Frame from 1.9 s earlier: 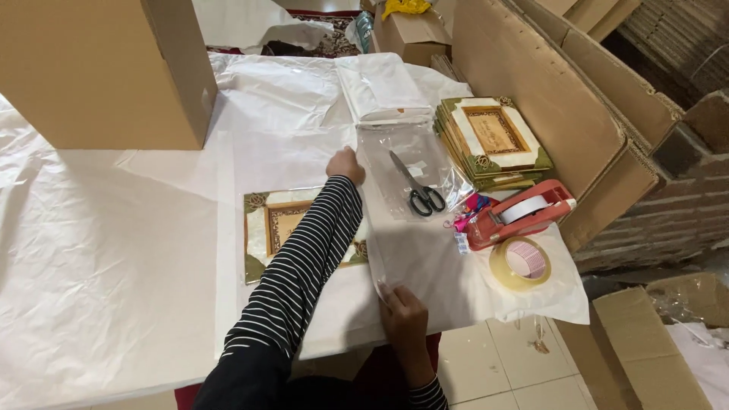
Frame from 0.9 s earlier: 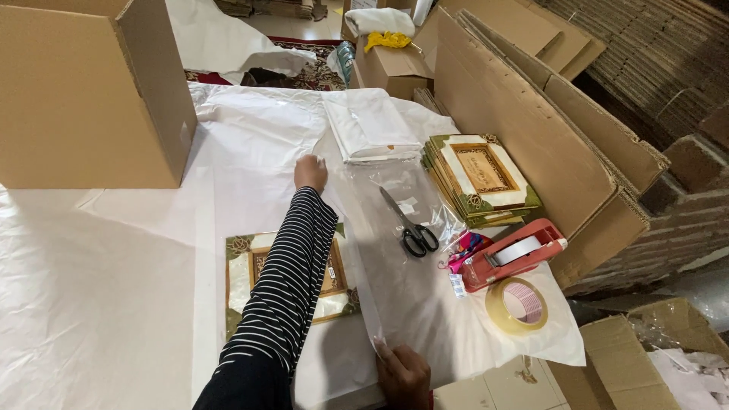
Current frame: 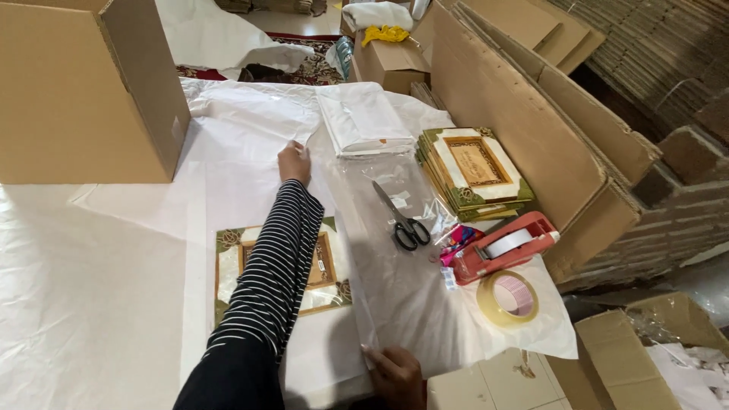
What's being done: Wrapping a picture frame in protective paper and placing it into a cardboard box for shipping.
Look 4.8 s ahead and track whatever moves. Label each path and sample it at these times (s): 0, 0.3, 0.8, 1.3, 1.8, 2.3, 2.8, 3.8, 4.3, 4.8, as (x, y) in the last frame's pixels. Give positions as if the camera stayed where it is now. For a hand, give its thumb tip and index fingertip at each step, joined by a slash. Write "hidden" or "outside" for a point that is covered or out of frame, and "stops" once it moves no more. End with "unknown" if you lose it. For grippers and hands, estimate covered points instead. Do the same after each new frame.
white wrapping paper sheet: (277, 269) (281, 270) (278, 281) (277, 280) (271, 283) (274, 281) (275, 276) (276, 281) stops
left hand: (306, 148)/(302, 150) (345, 174)/(334, 161) (357, 268)/(350, 231) (357, 272)/(347, 236) (353, 264)/(340, 228) (352, 221)/(333, 191) (336, 182)/(320, 158) (256, 209)/(239, 197) (208, 285)/(203, 254) (212, 277)/(224, 259)
right hand: (371, 357)/(365, 349) (377, 361)/(366, 351) (370, 362)/(363, 354) (372, 328)/(369, 308) (339, 328)/(343, 292) (342, 331)/(349, 290) (344, 326)/(350, 287) (346, 326)/(350, 288) stops

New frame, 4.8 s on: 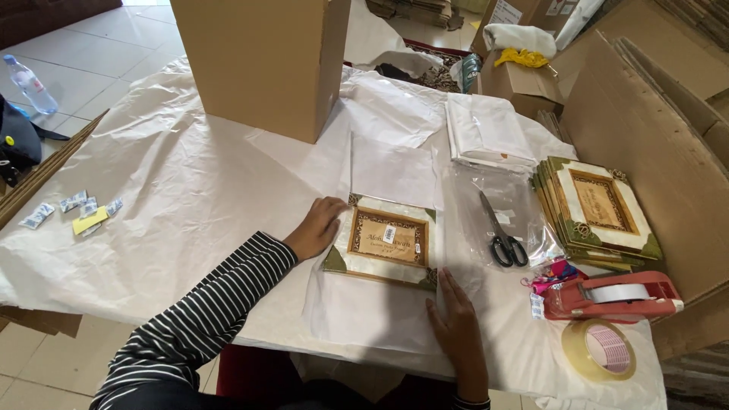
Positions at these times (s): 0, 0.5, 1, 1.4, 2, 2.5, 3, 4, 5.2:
white wrapping paper sheet: (383, 241) (383, 242) (387, 243) (385, 242) (391, 244) (392, 247) (391, 248) (395, 247) (398, 240)
left hand: (338, 219)/(350, 207) (377, 197)/(353, 170) (387, 163)/(363, 140) (374, 165)/(356, 149) (324, 300)/(335, 253) (316, 328)/(338, 289) (328, 362)/(348, 345) (330, 289)/(342, 263) (323, 301)/(339, 283)
right hand: (428, 303)/(441, 271) (429, 305)/(443, 273) (430, 304)/(444, 272) (431, 302)/(445, 271) (431, 304)/(444, 271) (432, 307)/(445, 275) (432, 309)/(446, 277) (441, 312)/(446, 280) (454, 302)/(448, 303)

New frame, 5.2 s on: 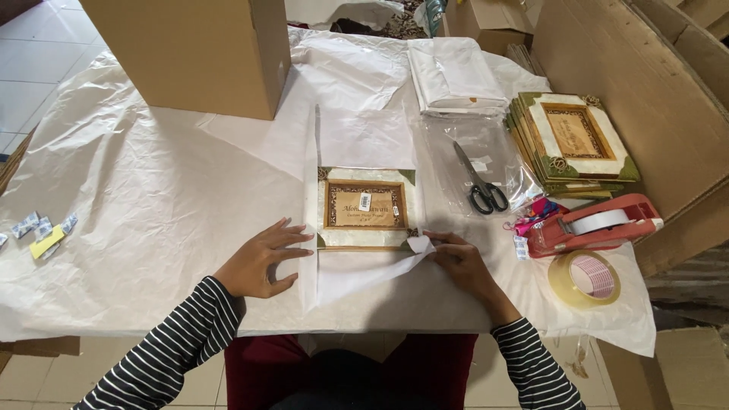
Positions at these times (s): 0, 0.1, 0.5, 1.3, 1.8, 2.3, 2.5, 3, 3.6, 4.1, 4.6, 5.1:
left hand: (297, 276)/(310, 256) (299, 280)/(311, 256) (302, 267)/(312, 259) (304, 262)/(309, 255) (308, 234)/(307, 236) (306, 219)/(305, 221) (308, 215)/(309, 219) (313, 213)/(308, 214) (312, 212)/(309, 213) stops
right hand: (431, 254)/(425, 256) (431, 253)/(426, 256) (430, 258)/(425, 254) (426, 259)/(418, 257) (428, 235)/(436, 241) (428, 221)/(426, 222) (424, 218)/(425, 207) (422, 218)/(428, 208) (424, 213)/(427, 208) (423, 208)/(423, 205) (423, 207)/(422, 202) (421, 205)/(409, 195)

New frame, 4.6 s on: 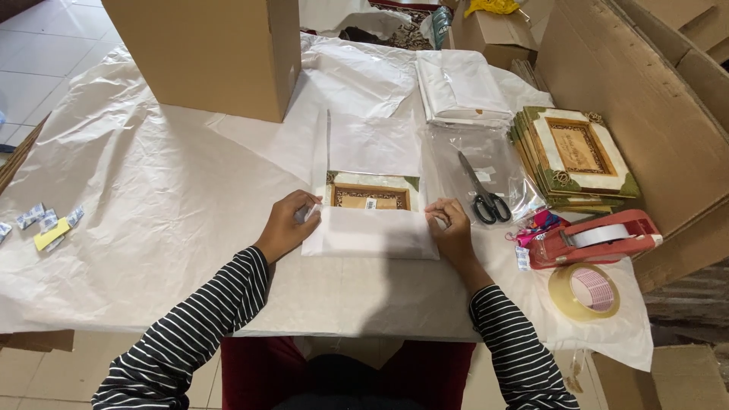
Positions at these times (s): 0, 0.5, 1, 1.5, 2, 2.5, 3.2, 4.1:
left hand: (318, 215)/(315, 214) (318, 214)/(315, 212) (319, 214)/(317, 211) (318, 214)/(316, 212) (317, 214)/(313, 211) (317, 215)/(313, 212) (316, 211)/(313, 210) (327, 212)/(318, 169)
right hand: (429, 216)/(428, 211) (427, 214)/(415, 202) (428, 205)/(417, 197) (416, 200)/(418, 193) (418, 197)/(418, 197) (419, 203)/(420, 207) (425, 218)/(424, 214) (413, 224)/(418, 179)

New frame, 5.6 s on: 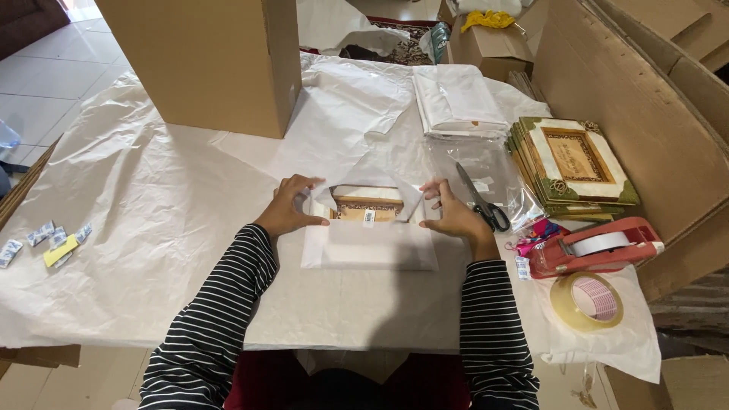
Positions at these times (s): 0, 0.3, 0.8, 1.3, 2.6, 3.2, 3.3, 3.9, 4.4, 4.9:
left hand: (327, 227)/(323, 181) (328, 227)/(327, 190) (325, 229)/(324, 211) (317, 233)/(320, 223) (308, 245)/(322, 238) stops
right hand: (423, 230)/(429, 190) (424, 229)/(416, 190) (426, 228)/(409, 218) (429, 230)/(419, 235) (415, 250)/(422, 232) (417, 247)/(421, 234) (418, 246)/(421, 234) (416, 247)/(416, 234) (428, 246)/(429, 247) (430, 249)/(430, 249)

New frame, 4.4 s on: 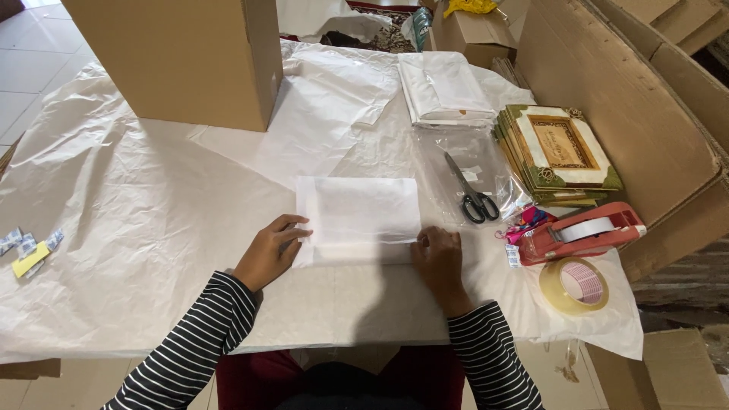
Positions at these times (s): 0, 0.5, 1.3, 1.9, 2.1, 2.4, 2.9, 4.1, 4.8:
left hand: (298, 243)/(311, 235) (298, 242)/(309, 238) (296, 244)/(308, 239) (299, 248)/(305, 244) (300, 249)/(306, 246) (312, 272)/(308, 249) (355, 279)/(343, 240) (346, 273)/(333, 240) (345, 277)/(333, 242)
right hand: (418, 238)/(419, 240) (421, 241)/(420, 242) (419, 244)/(417, 248) (420, 247)/(419, 250) (421, 247)/(419, 251) (419, 257)/(415, 253) (416, 267)/(417, 245) (541, 237)/(555, 227) (547, 233)/(550, 223)

